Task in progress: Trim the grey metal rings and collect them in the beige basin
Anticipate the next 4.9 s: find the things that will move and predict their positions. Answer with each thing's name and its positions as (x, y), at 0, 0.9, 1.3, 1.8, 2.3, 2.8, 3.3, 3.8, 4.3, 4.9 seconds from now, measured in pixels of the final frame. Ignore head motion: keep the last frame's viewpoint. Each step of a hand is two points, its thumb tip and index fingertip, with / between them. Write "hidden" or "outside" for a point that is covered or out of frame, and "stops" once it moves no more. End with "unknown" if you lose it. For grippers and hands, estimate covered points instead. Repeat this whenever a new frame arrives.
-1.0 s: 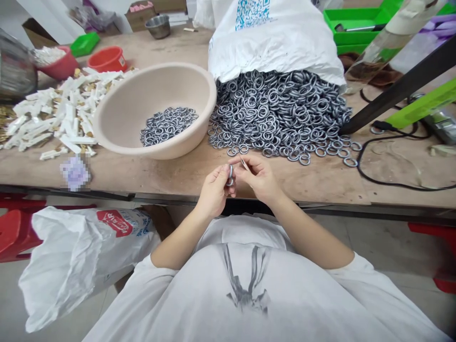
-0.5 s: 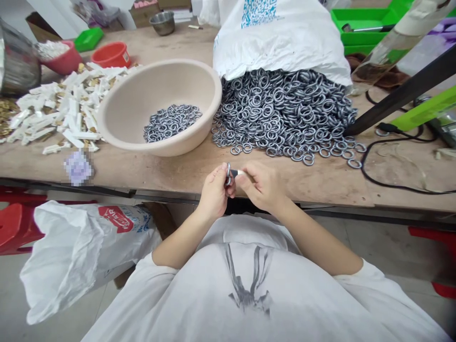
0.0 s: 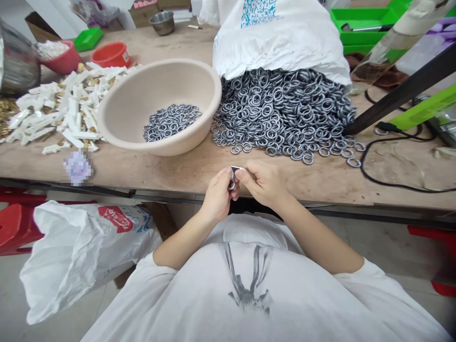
small trimming knife with pale handle: (238, 169) (248, 153) (259, 154) (251, 159) (249, 160) (235, 176) (245, 148) (238, 152) (233, 170) (236, 149)
bunch of grey metal rings: (232, 180) (235, 183) (230, 174) (233, 171) (236, 177) (230, 175) (229, 179) (225, 166) (225, 169) (218, 177)
left hand: (235, 165)/(232, 180) (239, 167)/(234, 182) (230, 160)/(232, 175) (236, 171)/(234, 165) (237, 165)/(235, 179) (234, 160)/(230, 177) (233, 166)/(231, 181) (218, 157)/(225, 166) (228, 162)/(223, 177) (224, 167)/(228, 172)
right hand: (236, 172)/(248, 184) (243, 157)/(255, 172) (235, 159)/(245, 167) (236, 163)/(238, 166) (235, 162)/(238, 167) (231, 178)/(240, 188) (237, 150)/(246, 160) (224, 153)/(229, 167) (229, 170)/(240, 180) (234, 152)/(239, 149)

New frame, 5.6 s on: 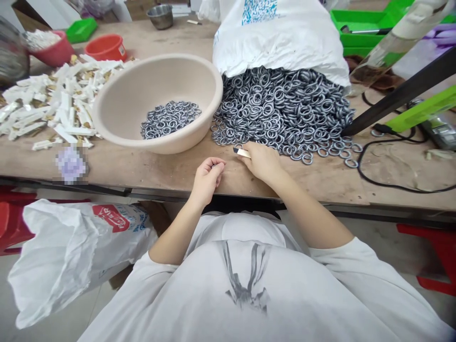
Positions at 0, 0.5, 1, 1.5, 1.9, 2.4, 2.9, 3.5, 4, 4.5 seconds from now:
small trimming knife with pale handle: (242, 152) (246, 154) (242, 163) (236, 177) (235, 173) (246, 147) (264, 145) (250, 168) (239, 176) (251, 147)
bunch of grey metal rings: (224, 176) (228, 176) (230, 186) (230, 179) (229, 178) (221, 175) (230, 173) (238, 175) (232, 180) (231, 183)
left hand: (225, 163)/(223, 163) (233, 161)/(236, 175) (237, 161)/(232, 181) (233, 157)/(229, 182) (230, 157)/(227, 181) (226, 161)/(228, 159) (238, 157)/(237, 164) (244, 164)/(240, 176) (239, 160)/(233, 178) (238, 167)/(231, 185)
right hand: (239, 156)/(241, 152) (235, 156)/(238, 170) (230, 169)/(234, 168) (232, 180)/(245, 188) (230, 177)/(238, 188) (249, 150)/(252, 147) (249, 145)/(251, 152) (236, 177)/(234, 165) (236, 179)/(246, 188) (243, 153)/(250, 164)

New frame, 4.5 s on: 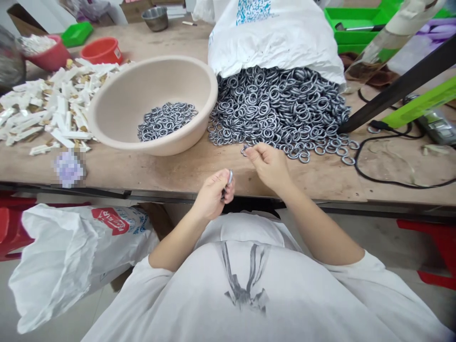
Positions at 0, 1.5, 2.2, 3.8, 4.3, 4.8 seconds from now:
small trimming knife with pale handle: (247, 147) (249, 159) (242, 160) (251, 158) (247, 161) (248, 165)
bunch of grey metal rings: (227, 184) hidden (230, 185) (231, 165) (236, 172) (234, 176)
right hand: (239, 154)/(247, 165) (237, 156)/(246, 176) (240, 163)/(249, 175) (239, 155)/(233, 154) (235, 160)/(230, 159) (237, 165)/(234, 172)

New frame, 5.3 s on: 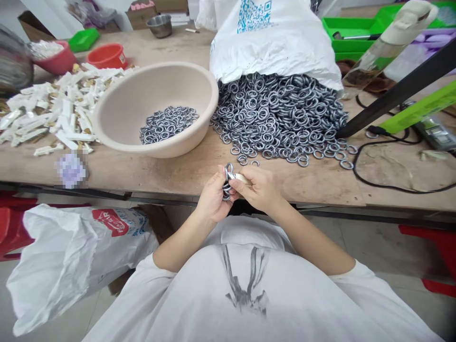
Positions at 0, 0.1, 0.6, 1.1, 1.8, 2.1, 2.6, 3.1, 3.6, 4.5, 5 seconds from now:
small trimming knife with pale handle: (239, 177) (239, 177) (245, 161) (240, 172) (251, 171) (245, 167) (234, 182) (249, 159) (258, 156) (260, 161) (244, 181)
bunch of grey metal rings: (227, 182) (227, 183) (228, 183) (229, 191) (230, 181) (230, 185) (227, 189) (163, 105) hidden hidden hidden
bunch of grey metal rings: hidden hidden hidden hidden hidden hidden hidden hidden (243, 159) (236, 172) (235, 175)
left hand: (224, 161)/(228, 179) (224, 161)/(228, 178) (227, 163)/(232, 179) (236, 169)/(238, 176) (230, 168)/(229, 178) (230, 168)/(230, 183) (228, 162)/(229, 181) (170, 102)/(166, 111) (236, 162)/(238, 158) (239, 170)/(238, 174) (240, 176)/(237, 182)
right hand: (231, 180)/(244, 187) (230, 181)/(244, 188) (238, 165)/(242, 168) (227, 180)/(229, 173) (231, 173)/(239, 178) (235, 169)/(237, 173) (228, 187)/(241, 195) (241, 163)/(245, 162) (245, 154)/(243, 162) (247, 163)/(244, 167) (240, 185)/(253, 195)

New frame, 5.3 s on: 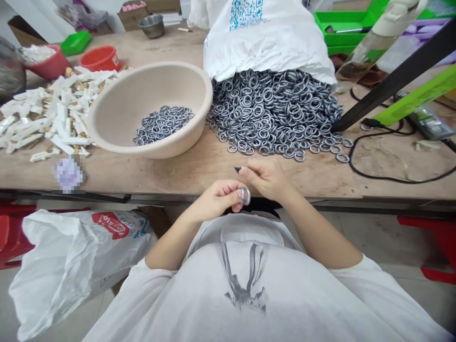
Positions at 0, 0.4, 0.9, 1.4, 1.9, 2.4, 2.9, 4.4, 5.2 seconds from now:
small trimming knife with pale handle: (242, 170) (245, 167) (253, 159) (248, 169) (240, 180) (256, 160) (249, 158) (236, 177) (228, 148)
bunch of grey metal rings: (244, 195) (233, 174) (225, 170) (232, 175) (230, 174) (218, 177) (213, 177) (232, 174) (209, 180)
left hand: (246, 189)/(242, 196) (240, 177)/(235, 179) (232, 173)/(230, 176) (244, 189)/(237, 185) (239, 184)/(234, 184) (218, 164)/(220, 182) (218, 163)/(220, 167) (238, 168)/(229, 182) (213, 166)/(218, 167)
right hand: (239, 172)/(255, 183) (232, 168)/(237, 172) (239, 162)/(240, 163) (231, 174)/(234, 170) (236, 184)/(255, 194) (248, 162)/(254, 160) (252, 161)/(252, 160) (233, 180)/(247, 190) (232, 151)/(233, 152)

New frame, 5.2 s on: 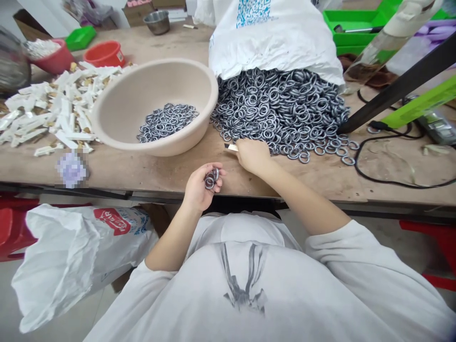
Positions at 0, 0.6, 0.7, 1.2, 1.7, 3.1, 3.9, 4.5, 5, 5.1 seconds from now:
small trimming knife with pale handle: (232, 147) (237, 173) (234, 176) (253, 146) (249, 143) (236, 176) (244, 168) (236, 178) (235, 170) (247, 152)
bunch of grey metal rings: (212, 179) (225, 180) (226, 182) (216, 186) (213, 177) (226, 180) (229, 186) (223, 179) (226, 181) (230, 185)
left hand: (217, 165)/(221, 166) (227, 160)/(226, 176) (227, 162)/(227, 176) (221, 164)/(221, 182) (215, 163)/(217, 164) (229, 165)/(228, 177) (226, 162)/(237, 183) (224, 159)/(227, 175) (230, 164)/(228, 182) (231, 166)/(230, 184)
right hand: (235, 150)/(236, 152) (231, 175)/(242, 182) (231, 179)/(245, 188) (247, 147)/(254, 159) (244, 146)/(246, 153) (232, 179)/(249, 190) (232, 171)/(232, 174) (230, 182)/(239, 186) (235, 169)/(248, 181) (242, 159)/(251, 171)

